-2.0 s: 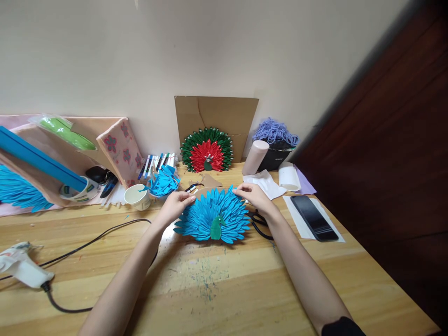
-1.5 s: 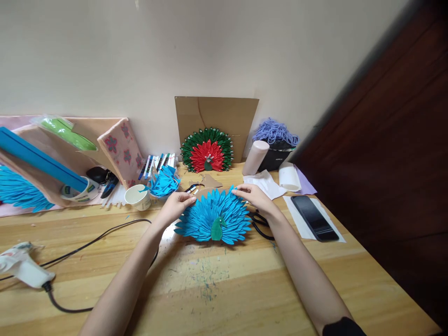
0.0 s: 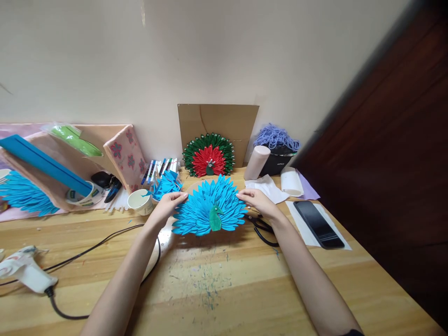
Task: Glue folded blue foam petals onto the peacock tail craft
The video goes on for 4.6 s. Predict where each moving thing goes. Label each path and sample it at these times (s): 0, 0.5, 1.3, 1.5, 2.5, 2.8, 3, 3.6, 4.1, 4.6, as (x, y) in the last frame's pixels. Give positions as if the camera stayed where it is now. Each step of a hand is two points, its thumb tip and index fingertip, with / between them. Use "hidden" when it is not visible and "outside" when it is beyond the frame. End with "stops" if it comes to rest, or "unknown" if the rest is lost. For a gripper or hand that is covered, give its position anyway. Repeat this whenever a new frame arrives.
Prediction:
blue peacock tail craft: (211, 207) (216, 204) (215, 193) (215, 192) (216, 192) (222, 197) (226, 201) (221, 195) (223, 196) (232, 212)
left hand: (190, 194)/(190, 200) (192, 198)/(194, 198) (198, 196)/(194, 197) (196, 194)/(193, 197) (205, 202)/(205, 199) (208, 207)/(209, 203) (212, 209)/(213, 205) (207, 205)/(208, 202) (208, 206)/(209, 204) (173, 222)/(176, 222)
right hand: (237, 196)/(237, 201) (240, 193)/(237, 196) (242, 193)/(235, 190) (242, 192)/(237, 190) (245, 187)/(240, 189) (243, 189)/(239, 187) (242, 189)/(242, 187) (244, 190)/(243, 192) (247, 192)/(244, 192) (257, 206)/(253, 207)

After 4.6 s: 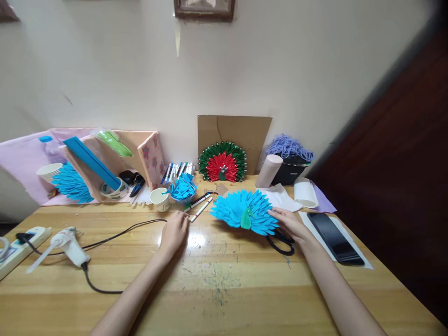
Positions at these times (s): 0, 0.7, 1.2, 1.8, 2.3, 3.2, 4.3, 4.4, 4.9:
flattened roll of blue paper: (93, 163) (93, 163) (85, 166) (103, 146) (224, 201) (255, 216) (212, 183) (209, 183) (208, 187)
black-handled scissors: (279, 241) (279, 241) (279, 241) (279, 241) (279, 241) hidden (294, 225) (285, 233) (246, 244)
left hand: (188, 218)/(191, 219) (189, 222)/(195, 218) (101, 182)/(93, 180) (106, 169)/(103, 163) (223, 194)/(229, 191) (246, 210)/(246, 214) (212, 176)/(208, 170) (211, 176)/(205, 171) (210, 179)/(206, 175)
right hand: (269, 211)/(264, 212) (253, 200)/(252, 201) (159, 196)/(157, 201) (135, 193)/(138, 181) (235, 186)/(236, 198) (279, 187)/(270, 191) (287, 228)/(289, 232) (295, 229)/(274, 237) (255, 244)/(236, 251)

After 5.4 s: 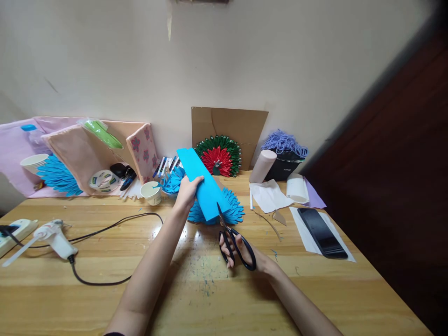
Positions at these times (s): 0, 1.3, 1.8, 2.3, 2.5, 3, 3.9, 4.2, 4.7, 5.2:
flattened roll of blue paper: (202, 184) (209, 186) (214, 186) (213, 185) (212, 186) (206, 182) (194, 184) stops
black-handled scissors: (230, 238) (230, 238) (230, 236) (231, 240) (232, 239) (224, 227) (213, 222) stops
left hand: (205, 176)/(201, 171) (214, 178)/(211, 173) (219, 180)/(217, 175) (213, 174)/(214, 172) (214, 175)/(216, 174) (206, 169)/(209, 168) (198, 168)/(200, 169) (197, 166)/(197, 164) (196, 166)/(198, 164) (200, 167)/(202, 167)
right hand: (238, 237)/(220, 247) (234, 240)/(222, 242) (232, 238)/(222, 241) (240, 237)/(222, 246) (240, 232)/(222, 245) (227, 223)/(216, 233) (218, 211)/(204, 237) (217, 213)/(202, 234) (208, 218)/(204, 223) (212, 218)/(201, 221)

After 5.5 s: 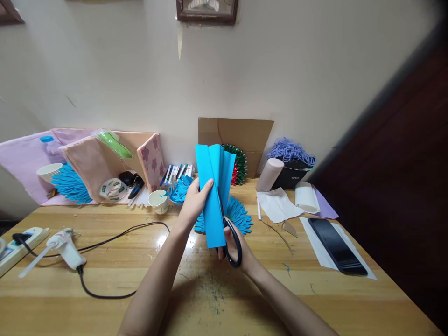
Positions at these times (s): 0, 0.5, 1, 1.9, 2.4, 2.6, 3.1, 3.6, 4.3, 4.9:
flattened roll of blue paper: (211, 196) (213, 198) (215, 198) (222, 203) (224, 206) (224, 206) (225, 209) (227, 213) (229, 216) (230, 218)
black-handled scissors: (228, 231) (229, 229) (229, 229) (237, 226) (239, 225) (238, 225) (239, 224) (241, 221) (242, 219) (245, 214)
left hand: (213, 179)/(214, 178) (216, 181)/(218, 181) (219, 182)/(221, 182) (228, 189)/(228, 189) (230, 190)/(230, 191) (229, 190)/(230, 190) (233, 193)/(233, 192) (236, 196)/(237, 194) (238, 197)/(237, 198) (240, 199)/(240, 199)
right hand: (224, 227)/(211, 227) (226, 226)/(211, 228) (225, 225)/(213, 220) (234, 219)/(217, 211) (235, 218)/(219, 214) (233, 218)/(219, 213) (234, 216)/(222, 215) (239, 213)/(224, 210) (240, 209)/(227, 205) (243, 207)/(229, 203)

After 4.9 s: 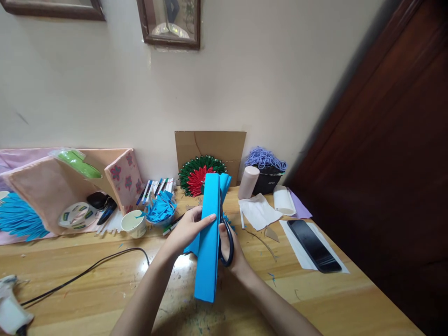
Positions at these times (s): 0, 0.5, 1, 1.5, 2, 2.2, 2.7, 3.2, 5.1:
flattened roll of blue paper: (209, 236) (209, 238) (208, 239) (209, 240) (210, 242) (211, 243) (211, 242) (181, 229) (51, 192)
black-handled scissors: (224, 230) (227, 228) (231, 226) (232, 224) (234, 221) (237, 221) (239, 219) (204, 231) (236, 239)
left hand: (216, 215)/(219, 214) (217, 216)/(219, 215) (218, 216)/(219, 215) (220, 218)/(222, 216) (223, 220)/(225, 221) (223, 221)/(224, 222) (223, 221)/(225, 222) (189, 213)/(196, 213) (163, 207)/(168, 205)
right hand: (221, 223)/(209, 218) (225, 220)/(209, 219) (226, 219)/(215, 232) (227, 217)/(219, 229) (230, 214)/(223, 230) (234, 213)/(224, 230) (233, 211)/(225, 226) (230, 215)/(221, 228) (239, 228)/(244, 235)

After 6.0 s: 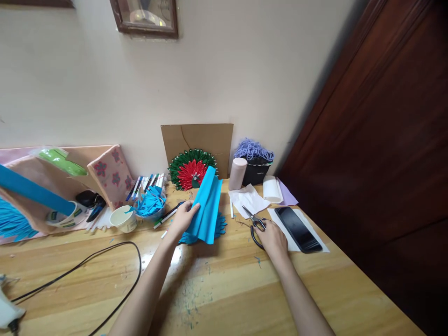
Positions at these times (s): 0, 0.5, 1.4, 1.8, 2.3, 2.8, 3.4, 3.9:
creased blue paper sheet: (206, 205) (215, 213) (232, 220) (234, 226) (231, 215) (236, 230) (234, 226) (233, 222)
left hand: (201, 203)/(202, 206) (211, 209)/(210, 214) (233, 228)/(226, 221) (236, 231)/(235, 223) (220, 214)/(223, 218) (235, 222)/(236, 235) (231, 219)/(237, 224) (236, 226)/(232, 232)
right hand: (257, 226)/(261, 225) (252, 222)/(256, 222) (242, 221)/(236, 216) (242, 220)/(233, 214) (250, 216)/(248, 218) (231, 227)/(237, 237) (241, 222)/(242, 220) (243, 221)/(244, 225)

